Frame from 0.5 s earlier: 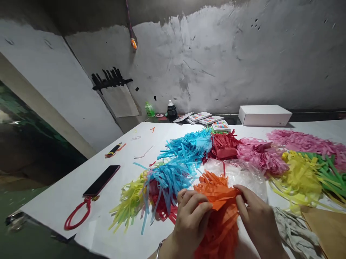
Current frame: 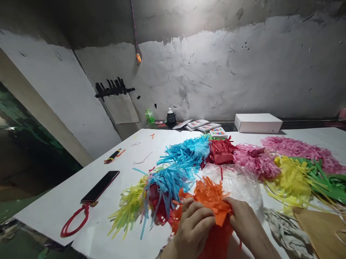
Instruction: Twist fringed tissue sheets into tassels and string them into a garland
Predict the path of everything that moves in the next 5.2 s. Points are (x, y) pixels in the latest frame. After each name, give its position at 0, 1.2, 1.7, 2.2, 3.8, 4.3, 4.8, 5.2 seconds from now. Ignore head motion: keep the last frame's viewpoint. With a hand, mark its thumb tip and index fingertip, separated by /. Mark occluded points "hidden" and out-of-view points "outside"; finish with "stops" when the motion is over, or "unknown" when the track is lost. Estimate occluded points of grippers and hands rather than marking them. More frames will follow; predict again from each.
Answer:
stack of orange fringed tissue sheets: (212, 212) (205, 228) (178, 172) (164, 144) (163, 155) stops
orange fringed tissue tassel: hidden hidden (237, 220) (210, 173) (255, 247) (240, 245) (229, 238) (231, 242)
left hand: (210, 222)/(218, 224) (180, 241)/(194, 243) unknown
right hand: (236, 216)/(220, 202) (252, 211)/(246, 216) (264, 211)/(249, 200) (214, 159)/(207, 152) (266, 257)/(259, 226) unknown

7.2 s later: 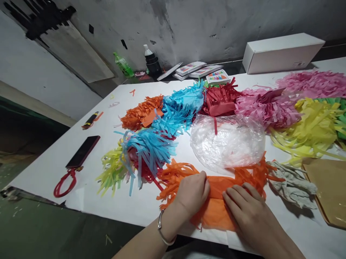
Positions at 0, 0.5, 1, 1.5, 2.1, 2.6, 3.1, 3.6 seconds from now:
orange fringed tissue tassel: (217, 186) (217, 188) (217, 190) (216, 190) (218, 192) (216, 191) (217, 194) (221, 193)
left hand: (204, 181)/(204, 187) (210, 199)/(214, 200) (201, 189)/(201, 196) (207, 198)/(207, 191) (201, 194)/(202, 200) (208, 199)/(209, 201) (209, 198)/(206, 203) (210, 200)/(210, 203)
right hand: (236, 204)/(223, 198) (232, 205)/(222, 198) (236, 193)/(234, 200) (225, 199)/(220, 202) (240, 200)/(234, 203) (227, 201)/(221, 205) (234, 206)/(225, 206) (237, 199)/(229, 201)

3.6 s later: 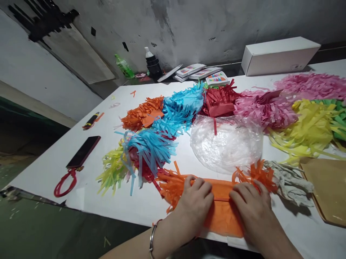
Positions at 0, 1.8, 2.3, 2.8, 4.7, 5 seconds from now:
orange fringed tissue tassel: (221, 191) hidden hidden (217, 191) (152, 137) (129, 141)
orange fringed tissue tassel: (223, 219) (223, 219) (223, 219) (223, 219) (213, 193) (217, 193)
left hand: (209, 199)/(209, 201) (221, 139)/(224, 140) (222, 139)/(225, 137) (231, 173)/(224, 168) (116, 122)/(113, 123) (201, 198)/(205, 179)

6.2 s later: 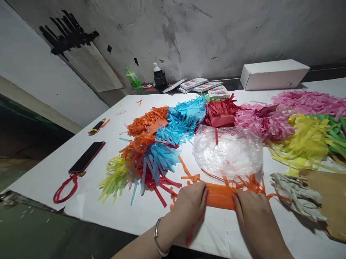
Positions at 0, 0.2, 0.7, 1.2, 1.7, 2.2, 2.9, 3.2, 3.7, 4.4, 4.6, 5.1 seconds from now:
orange fringed tissue tassel: (221, 196) (222, 196) (215, 193) (217, 196) (217, 201) (215, 204) (218, 208) (214, 208) (215, 212) (222, 213) (219, 212) (224, 213)
left hand: (204, 190)/(204, 197) (204, 188)/(204, 192) (200, 185)/(199, 189) (214, 207)/(213, 212) (202, 195)/(202, 200) (210, 203)/(211, 205) (200, 202)/(200, 208) (206, 206)/(206, 211) (209, 207)/(206, 213) (207, 207)/(208, 213) (213, 209)/(210, 215) (204, 214)/(211, 219)
right hand: (236, 196)/(236, 203) (244, 192)/(242, 196) (229, 212)/(216, 202) (229, 214)/(219, 204) (234, 192)/(231, 196) (222, 204)/(217, 210) (235, 206)/(234, 211) (228, 211)/(218, 213) (227, 213)/(220, 218) (235, 214)/(231, 218) (229, 215)/(222, 214) (250, 215)/(242, 213)

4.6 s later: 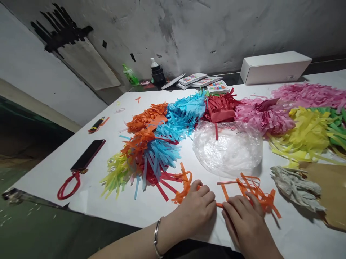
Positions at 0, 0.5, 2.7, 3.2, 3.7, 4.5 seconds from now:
orange fringed tissue tassel: (220, 205) (225, 208) (232, 180) (228, 165) (228, 159) (215, 191)
left hand: (213, 202)/(210, 208) (204, 207)/(211, 212) (224, 144)/(225, 149) (222, 140)/(224, 142) (229, 138)/(225, 140) (206, 166)/(206, 170)
right hand: (229, 208)/(222, 207) (249, 207)/(241, 205) (231, 151)/(228, 162) (230, 145)/(231, 152) (232, 138)/(229, 146) (216, 176)/(212, 182)

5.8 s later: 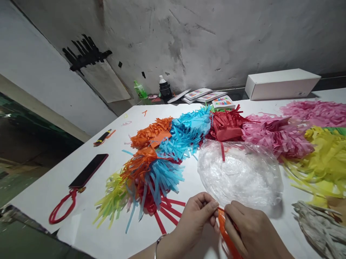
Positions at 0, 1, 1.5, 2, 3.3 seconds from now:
orange fringed tissue tassel: (139, 163) (139, 163) (139, 163) (134, 173) (133, 188)
orange fringed tissue tassel: (227, 234) (219, 223) (204, 211) (190, 201) (161, 195)
multicolored tassel garland: (142, 185) (142, 185) (142, 185) (134, 190) (143, 187)
left hand: (220, 201)/(215, 208) (215, 208)/(217, 212) (219, 205)/(217, 205) (156, 180)/(152, 158) (128, 213)/(136, 199)

